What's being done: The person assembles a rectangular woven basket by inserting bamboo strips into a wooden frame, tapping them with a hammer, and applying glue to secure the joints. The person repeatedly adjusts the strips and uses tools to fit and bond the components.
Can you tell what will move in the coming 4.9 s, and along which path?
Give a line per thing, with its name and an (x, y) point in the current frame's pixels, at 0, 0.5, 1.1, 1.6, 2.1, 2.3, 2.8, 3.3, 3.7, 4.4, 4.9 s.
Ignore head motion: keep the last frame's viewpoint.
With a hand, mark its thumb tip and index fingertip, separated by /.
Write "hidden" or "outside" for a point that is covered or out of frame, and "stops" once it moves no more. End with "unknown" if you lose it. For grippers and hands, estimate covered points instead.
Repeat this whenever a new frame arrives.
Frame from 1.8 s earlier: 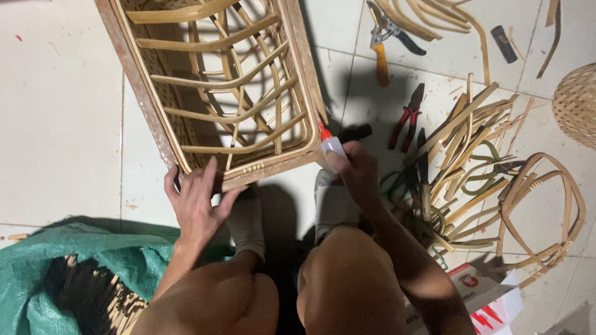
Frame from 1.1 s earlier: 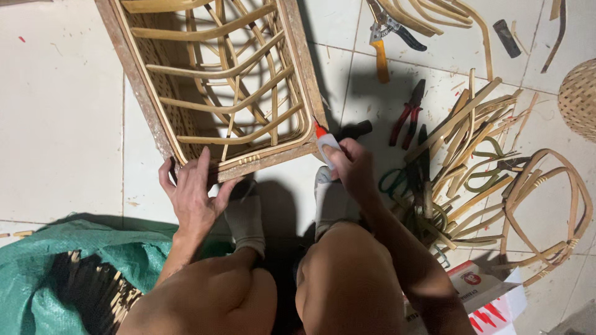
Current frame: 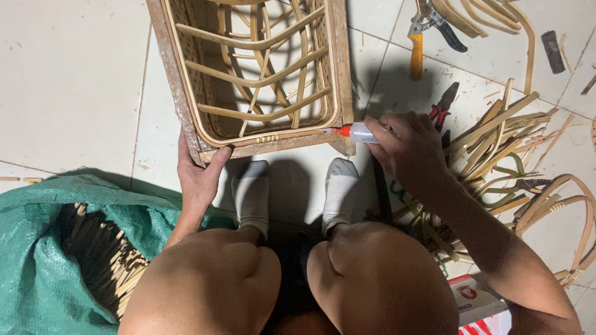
small glue bottle with red nozzle: (361, 133) (350, 138) (337, 138) (336, 136) (308, 138) (308, 139) (275, 144) (262, 146) (260, 123) (191, 82) (180, 75)
rectangular wooden frame with woven bamboo basket: (253, 51) (258, 54) (258, 52) (255, 50) (251, 51) (249, 48) (255, 43) (250, 41) (251, 40) (248, 42) (244, 37)
left hand: (227, 149)/(192, 120) (230, 149)/(193, 119) (229, 150)/(190, 121) (229, 149)/(189, 121) (225, 149)/(187, 121) (223, 148)/(187, 122) (197, 141)/(188, 120) (193, 142)/(187, 122) (192, 143)/(188, 124) (181, 146)/(187, 128) (184, 144)/(188, 127)
right hand: (370, 146)/(369, 122) (360, 152)/(358, 127) (352, 152)/(344, 127) (350, 152)/(343, 127) (322, 150)/(312, 129) (318, 150)/(309, 129) (291, 157)/(277, 131) (278, 158)/(265, 136) (272, 139)/(253, 112) (202, 72)/(179, 70) (186, 55)/(164, 55)

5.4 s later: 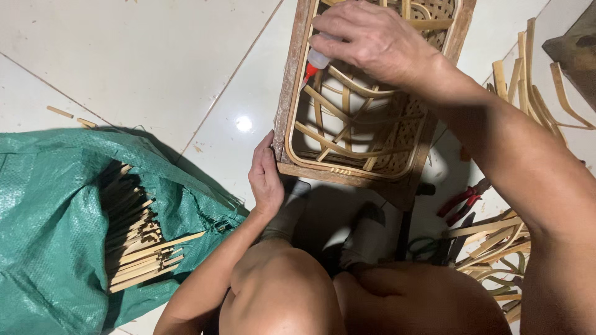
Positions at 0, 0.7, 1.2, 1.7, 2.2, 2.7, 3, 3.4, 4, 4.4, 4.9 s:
small glue bottle with red nozzle: (319, 58) (333, 17) outside outside outside outside outside outside outside outside outside
rectangular wooden frame with woven bamboo basket: (367, 84) (372, 86) (373, 81) (372, 84) (369, 83) (368, 79) (367, 79) (369, 78) (367, 76) (364, 73) (358, 72)
left hand: (267, 151)/(271, 135) (270, 149)/(273, 133) (268, 146)/(271, 130) (268, 150)/(271, 134) (266, 151)/(269, 133) (265, 149)/(267, 131) (266, 146)/(268, 128) (266, 145)/(267, 126) (267, 144)/(267, 125) (265, 143)/(266, 124) (261, 143)/(261, 126)
right hand: (335, 46)/(321, 37) (355, 5)/outside outside outside outside unknown

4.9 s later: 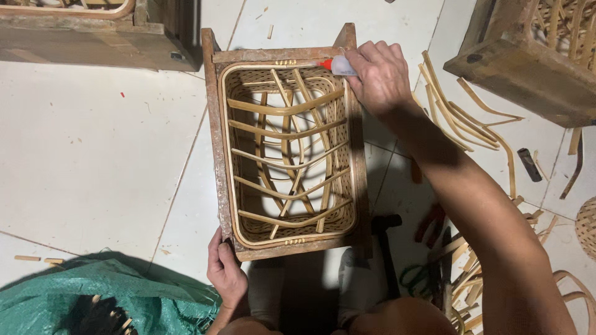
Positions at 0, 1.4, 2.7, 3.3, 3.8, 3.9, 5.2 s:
small glue bottle with red nozzle: (342, 66) (358, 122) (368, 190) (363, 201) (367, 224) (366, 225) (384, 227)
rectangular wooden frame with woven bamboo basket: (289, 153) (275, 149) (279, 144) (279, 145) (279, 142) (279, 142) (288, 147)
left hand: (223, 246)/(220, 230) (217, 245)/(215, 228) (221, 241)/(218, 225) (224, 243)/(219, 227) (223, 236)/(217, 220) (223, 236)/(217, 220) (267, 243)/(224, 212)
right hand: (349, 75)/(348, 52) (361, 121)/(357, 132) (369, 190)/(365, 196) (366, 205)/(363, 212) (368, 229)/(366, 233) (367, 229)/(365, 233) (390, 239)/(388, 220)

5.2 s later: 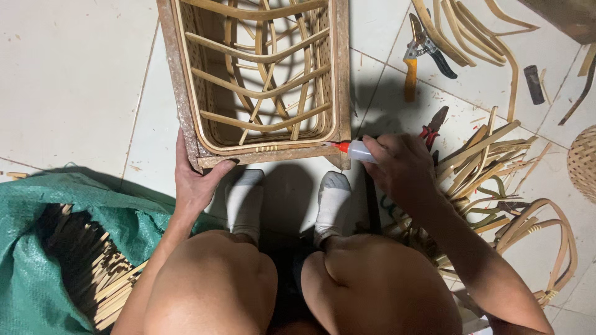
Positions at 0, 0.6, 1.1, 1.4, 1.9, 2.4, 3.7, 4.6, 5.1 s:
small glue bottle with red nozzle: (360, 151) (344, 157) (319, 157) (312, 157) (282, 157) (266, 161) (198, 76) (191, 11) (190, 5)
left hand: (232, 163)/(184, 126) (231, 164)/(189, 125) (229, 163)/(192, 125) (229, 164)/(188, 126) (229, 167)/(187, 125) (230, 167)/(188, 125) (221, 152)/(194, 128) stops
right hand: (366, 165)/(365, 141) (350, 171)/(350, 146) (327, 169)/(323, 147) (318, 167)/(311, 148) (291, 167)/(280, 146) (278, 172)/(269, 152) (208, 63)/(185, 59) (197, 2)/outside outside

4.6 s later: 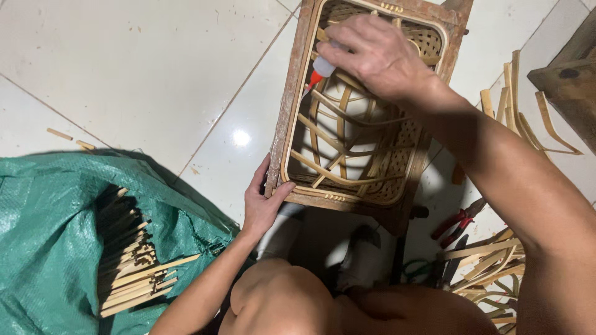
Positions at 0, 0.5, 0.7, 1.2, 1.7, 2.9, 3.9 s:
small glue bottle with red nozzle: (325, 64) (322, 56) (336, 15) (335, 4) outside (408, 9) (493, 25)
rectangular wooden frame with woven bamboo basket: (363, 104) (365, 103) (361, 109) (358, 111) (350, 111) (349, 103) (350, 104)
left hand: (292, 184)/(269, 155) (290, 182)/(270, 152) (288, 183)/(268, 154) (284, 184)/(265, 155) (279, 185)/(261, 157) (293, 199)/(278, 163) (294, 200)/(278, 163)
right hand: (333, 59)/(323, 45) (340, 39)/(324, 29) (349, 11)/outside outside outside (410, 25)/outside (487, 42)/(504, 16)

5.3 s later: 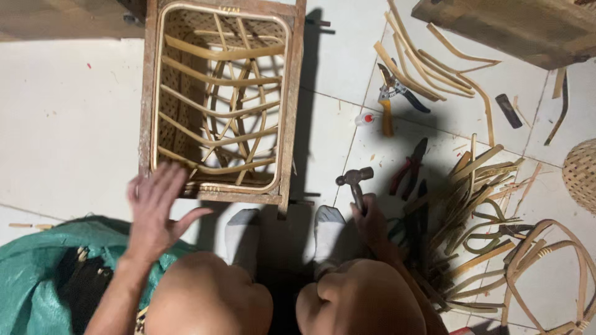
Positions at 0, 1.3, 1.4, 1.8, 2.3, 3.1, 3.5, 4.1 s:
dark metal hammer: (358, 193) (323, 176) (345, 191) (361, 223) (356, 208) (341, 218) hidden hidden
rectangular wooden frame with woven bamboo basket: (222, 100) (231, 122) (240, 115) (245, 113) (180, 98) (172, 89) (149, 113) outside
left hand: (204, 211)/(183, 177) (228, 208)/(234, 215) (226, 207)/(233, 213) (230, 200)/(249, 201) (105, 169)/(141, 171) (138, 187)/(135, 179) (16, 185)/(73, 182) (88, 154)/(76, 172)
right hand: (351, 208)/(361, 204) (337, 182)/(333, 168) (350, 189)/(348, 176) (357, 191)/(360, 182) (363, 192)/(369, 184) (282, 85)/(273, 67) (260, 164)/(256, 158) (127, 172)/(116, 148)

